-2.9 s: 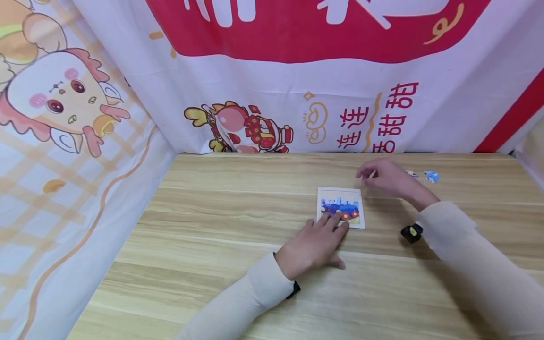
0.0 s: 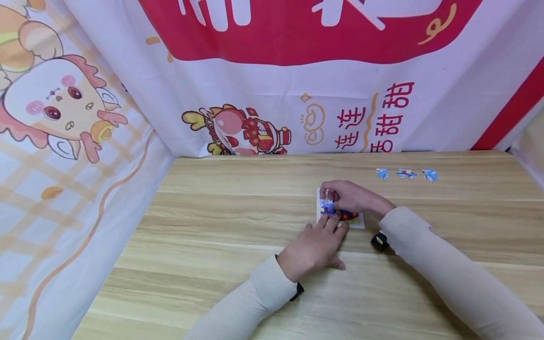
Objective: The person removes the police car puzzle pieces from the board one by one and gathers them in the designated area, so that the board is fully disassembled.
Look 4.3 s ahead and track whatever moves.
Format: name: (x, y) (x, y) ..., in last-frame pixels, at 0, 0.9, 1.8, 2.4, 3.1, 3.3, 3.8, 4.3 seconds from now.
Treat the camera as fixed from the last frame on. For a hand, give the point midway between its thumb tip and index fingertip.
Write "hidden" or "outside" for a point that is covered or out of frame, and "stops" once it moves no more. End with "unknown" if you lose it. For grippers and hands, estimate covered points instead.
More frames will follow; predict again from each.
blue and purple puzzle piece: (327, 206) (327, 204) (352, 192) (386, 188) stops
right hand: (323, 202) (323, 199) (346, 186) (380, 183) stops

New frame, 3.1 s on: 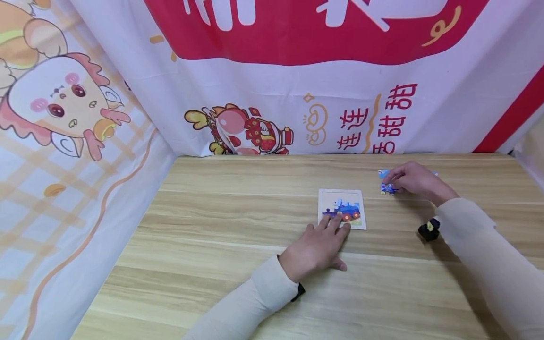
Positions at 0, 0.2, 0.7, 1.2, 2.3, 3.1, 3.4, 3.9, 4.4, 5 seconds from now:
right hand: (384, 184) (383, 184) (381, 184) (381, 185) (364, 185) (340, 197) (338, 201) stops

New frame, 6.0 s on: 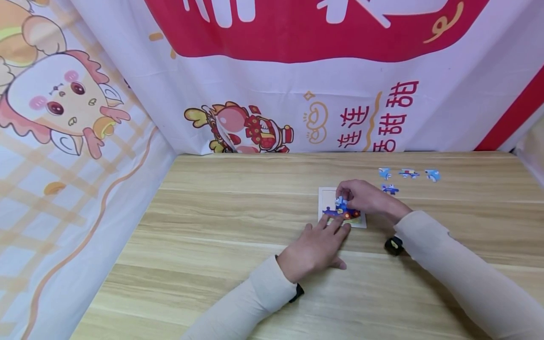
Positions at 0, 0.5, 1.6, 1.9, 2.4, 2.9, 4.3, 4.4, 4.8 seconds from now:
blue and white puzzle piece: (341, 204) (341, 203) (350, 196) (365, 191) (388, 185) (411, 186) stops
right hand: (337, 202) (337, 199) (346, 190) (359, 184) (384, 179) (405, 179) (404, 184) (404, 185) (396, 184)

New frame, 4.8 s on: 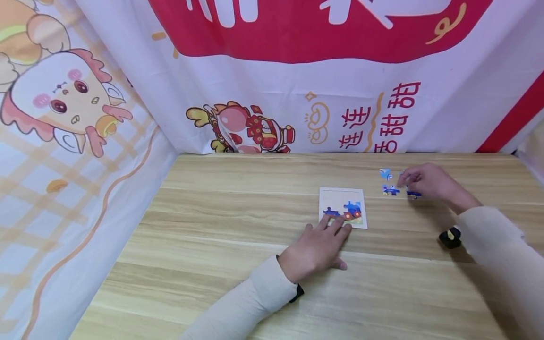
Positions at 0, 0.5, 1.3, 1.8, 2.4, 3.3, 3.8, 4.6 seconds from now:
bright blue puzzle piece: (353, 207) (353, 207) (353, 206) (352, 206) (352, 205) (371, 196) (420, 189) (440, 193)
right hand: (397, 185) (358, 193) (344, 199) (344, 201) (347, 200) (363, 190) (414, 183) (433, 186)

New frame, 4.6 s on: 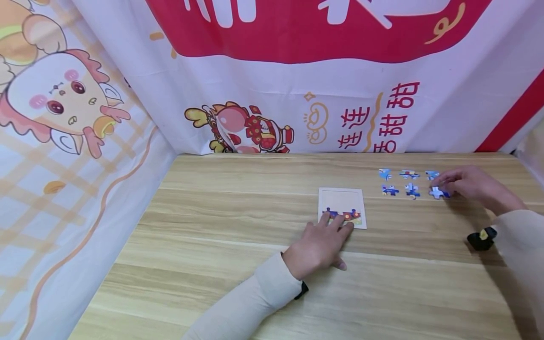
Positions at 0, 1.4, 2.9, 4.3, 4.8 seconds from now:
right hand: (432, 187) (433, 186) (325, 204) (323, 207) (324, 210)

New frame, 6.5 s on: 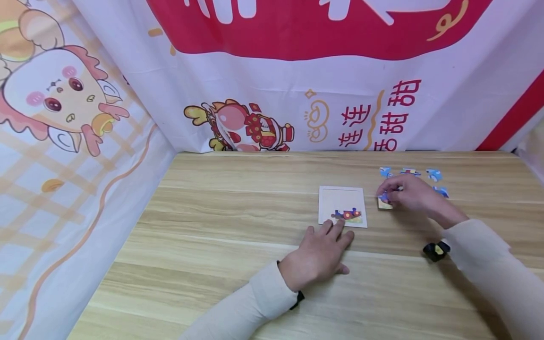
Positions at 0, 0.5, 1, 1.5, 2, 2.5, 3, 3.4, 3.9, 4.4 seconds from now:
right hand: (377, 195) (385, 198) (385, 200) (384, 202) (383, 203) (362, 200) (340, 208) (340, 210) (337, 210) (336, 209)

